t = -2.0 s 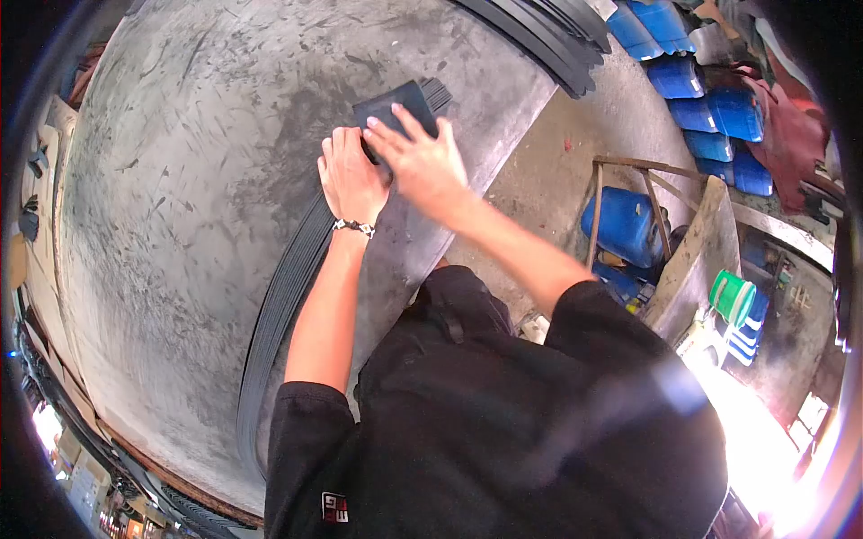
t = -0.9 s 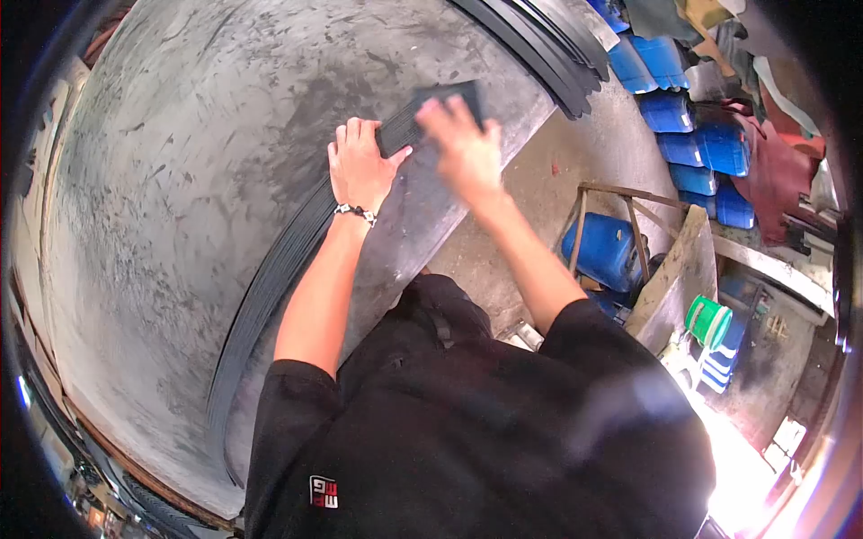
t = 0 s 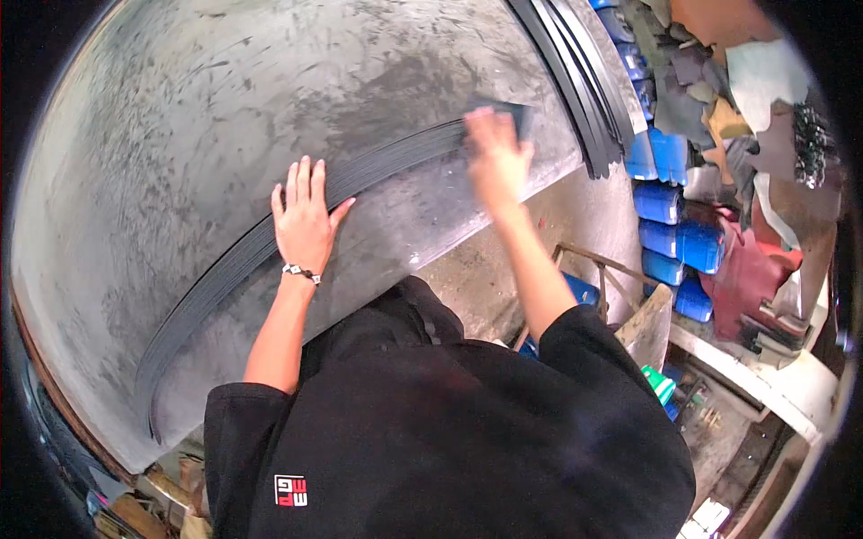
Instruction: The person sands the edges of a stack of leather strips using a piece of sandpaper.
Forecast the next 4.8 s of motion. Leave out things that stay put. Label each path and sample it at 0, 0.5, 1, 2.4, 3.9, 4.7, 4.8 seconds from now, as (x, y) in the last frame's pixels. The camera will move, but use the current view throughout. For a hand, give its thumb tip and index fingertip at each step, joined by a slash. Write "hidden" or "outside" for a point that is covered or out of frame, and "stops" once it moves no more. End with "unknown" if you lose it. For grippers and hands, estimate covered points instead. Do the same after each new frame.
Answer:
dark square of sandpaper: (502, 121) (559, 138) (544, 115) (538, 125) (391, 157) (451, 128) (507, 98)
left hand: (349, 198)/(317, 160) (348, 198)/(318, 162) (382, 187)/(360, 142) (385, 181)/(358, 144) (361, 196)/(325, 152) stops
right hand: (471, 145)/(467, 119) (536, 142)/(553, 120) (526, 134)/(544, 99) (508, 154)/(534, 110) (412, 192)/(381, 162) (447, 162)/(432, 129) (493, 122)/(497, 92)

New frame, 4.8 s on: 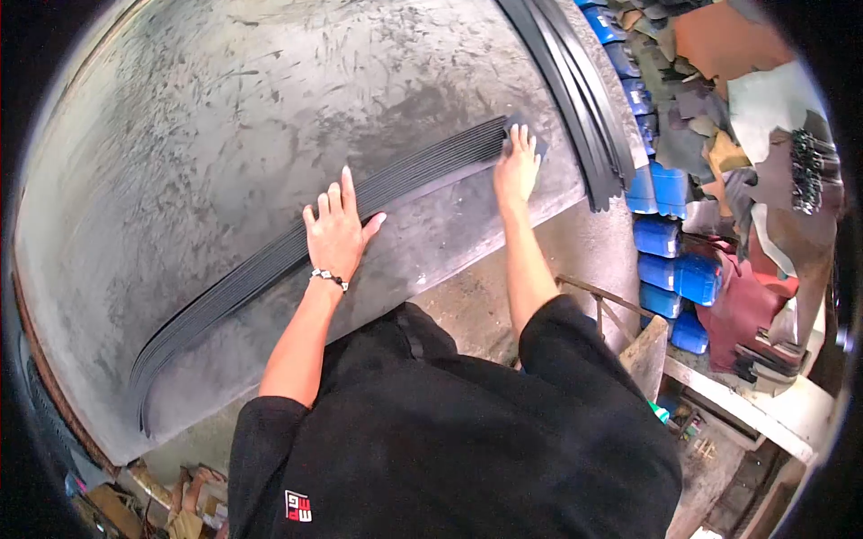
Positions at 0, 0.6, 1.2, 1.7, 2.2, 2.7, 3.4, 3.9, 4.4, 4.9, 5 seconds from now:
dark square of sandpaper: (516, 132) (501, 142) (284, 260) (290, 246) (344, 197) (439, 157) (296, 231) (410, 183) (347, 208) (255, 256) (192, 317)
stack of black leather strips: (299, 244) (277, 261) (247, 274) (225, 290) (229, 287) (231, 283) (235, 279) (207, 303) (184, 322) stops
left hand: (380, 214)/(344, 168) (339, 225)/(306, 199) (235, 261)/(227, 268) (232, 259)/(226, 267) (234, 259)/(227, 265) (232, 260)/(226, 266) (232, 259)/(227, 264) (155, 314)/(157, 319) stops
right hand: (502, 154)/(508, 126) (474, 155)/(487, 130) (285, 299)/(258, 274) (318, 271)/(284, 244) (362, 219)/(345, 201) (426, 191)/(424, 158) (313, 272)/(285, 247) (369, 189)/(380, 167) (329, 229)/(325, 210) (253, 276)/(251, 258) (205, 330)/(193, 312)

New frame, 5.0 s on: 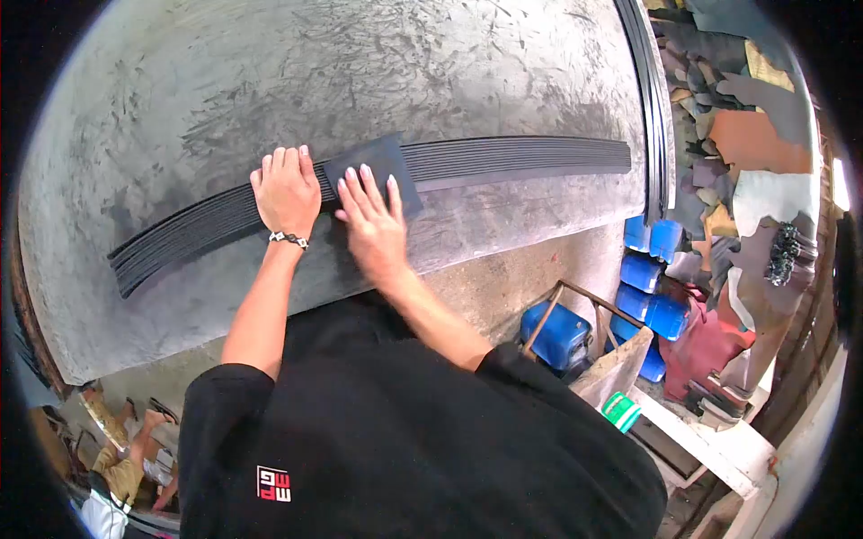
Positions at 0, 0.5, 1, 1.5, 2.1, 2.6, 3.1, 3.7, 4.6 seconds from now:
dark square of sandpaper: (374, 172) (405, 160) (415, 164) (472, 151) (478, 163) (412, 159) (273, 204) (300, 188) (276, 208)
stack of black leather strips: (364, 172) (371, 172) (355, 177) (292, 194) (254, 206) (252, 208) (252, 209) (262, 205) (321, 186)
left hand: (305, 148)/(298, 162) (304, 147)/(296, 159) (304, 150)/(298, 161) (180, 213)/(178, 219) (173, 222)/(172, 225) stops
right hand: (383, 194)/(385, 167) (395, 200)/(391, 171) (394, 200)/(397, 170) (452, 173)/(461, 147) (443, 169)/(446, 151) (371, 171)/(377, 146) (287, 220)/(281, 195) (309, 229)/(290, 202) (287, 250)/(269, 216)

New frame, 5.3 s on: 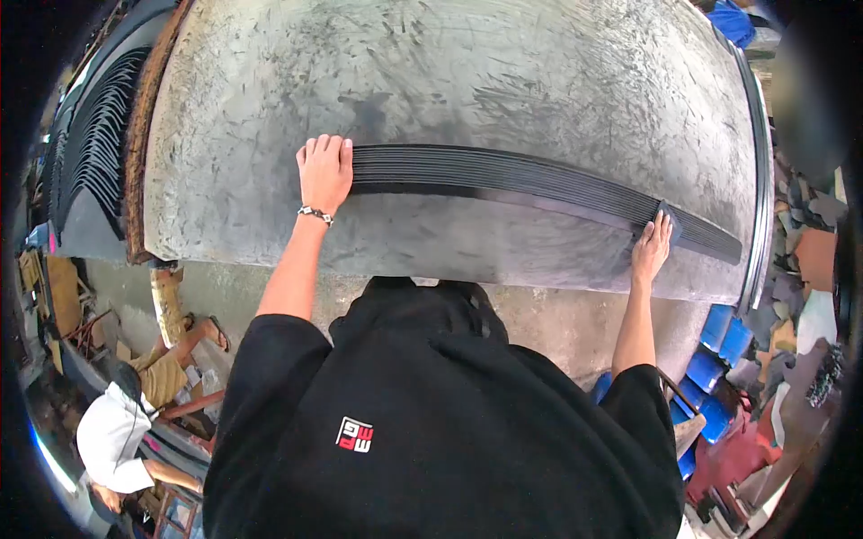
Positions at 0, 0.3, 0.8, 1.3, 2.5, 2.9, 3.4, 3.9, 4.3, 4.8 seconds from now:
dark square of sandpaper: (667, 222) (400, 173) (382, 172) (393, 155) (648, 209) (562, 177) (621, 189) (701, 234) (677, 219) (693, 227)
stack of black leather strips: (546, 182) (518, 175) (483, 167) (483, 167) (557, 184) (610, 197) (602, 196) (622, 205) (665, 218) (664, 219)
left hand: (352, 142)/(346, 147) (346, 142)/(344, 145) (343, 141)/(343, 148) (340, 142)/(341, 147) (360, 139)/(349, 145) (511, 149)/(499, 150) (508, 145)/(495, 150) (541, 153)/(523, 154) (651, 190)/(639, 188) (646, 188)/(632, 189)
right hand: (648, 222)/(659, 210) (386, 191)/(390, 163) (382, 190)/(376, 161) (395, 185)/(386, 153) (633, 203)/(642, 194) (542, 196)/(556, 173) (608, 205)/(624, 189) (692, 225)/(699, 219) (667, 233)/(675, 216) (691, 240)/(699, 225)

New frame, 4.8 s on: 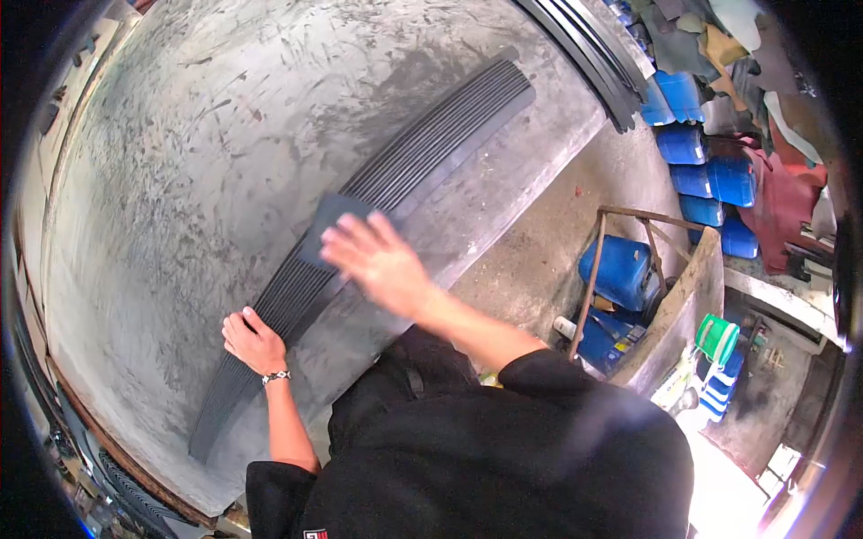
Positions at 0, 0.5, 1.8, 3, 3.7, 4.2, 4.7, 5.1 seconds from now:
dark square of sandpaper: (337, 229) (363, 188) (175, 352) (199, 454) (199, 450) (188, 460) (189, 446) (190, 444)
stack of black leather strips: (337, 232) (331, 239) (228, 403) (228, 423) stops
left hand: (247, 307)/(247, 320) (246, 307)/(247, 319) (188, 408)/(187, 411) (195, 409)/(198, 410) (198, 404)/(198, 406) (198, 410)/(199, 408) (198, 415)/(192, 408) (201, 409)/(193, 403)
right hand: (362, 236)/(343, 213) (372, 226)/(360, 199) (179, 361)/(166, 337) (215, 455)/(207, 460) (217, 453)/(206, 457) (203, 462)/(195, 465) (203, 448)/(195, 451) (202, 447)/(195, 449)

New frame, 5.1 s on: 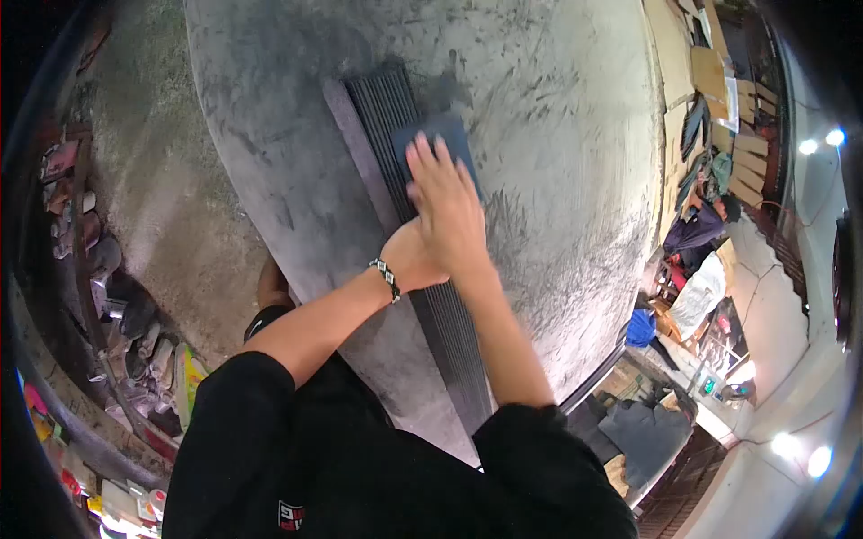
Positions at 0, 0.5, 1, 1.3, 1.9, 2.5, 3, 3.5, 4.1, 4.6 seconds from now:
dark square of sandpaper: (434, 151) (437, 126) (419, 62) (406, 121) (402, 128) (383, 100) (397, 108) (427, 174) (417, 95) (423, 103)
stack of black leather strips: (442, 321) (442, 316) (439, 314) (436, 320) (438, 325) (435, 328) (438, 338) (439, 335) (426, 302) (428, 307)
right hand: (405, 166)/(408, 130) (404, 139)/(408, 105) (390, 90)/(396, 61) (371, 157)/(374, 118) (366, 153)/(364, 113) (343, 130)/(348, 91) (363, 148)/(362, 108) (376, 184)/(383, 145) (371, 118)/(385, 82) (386, 121)/(394, 88)

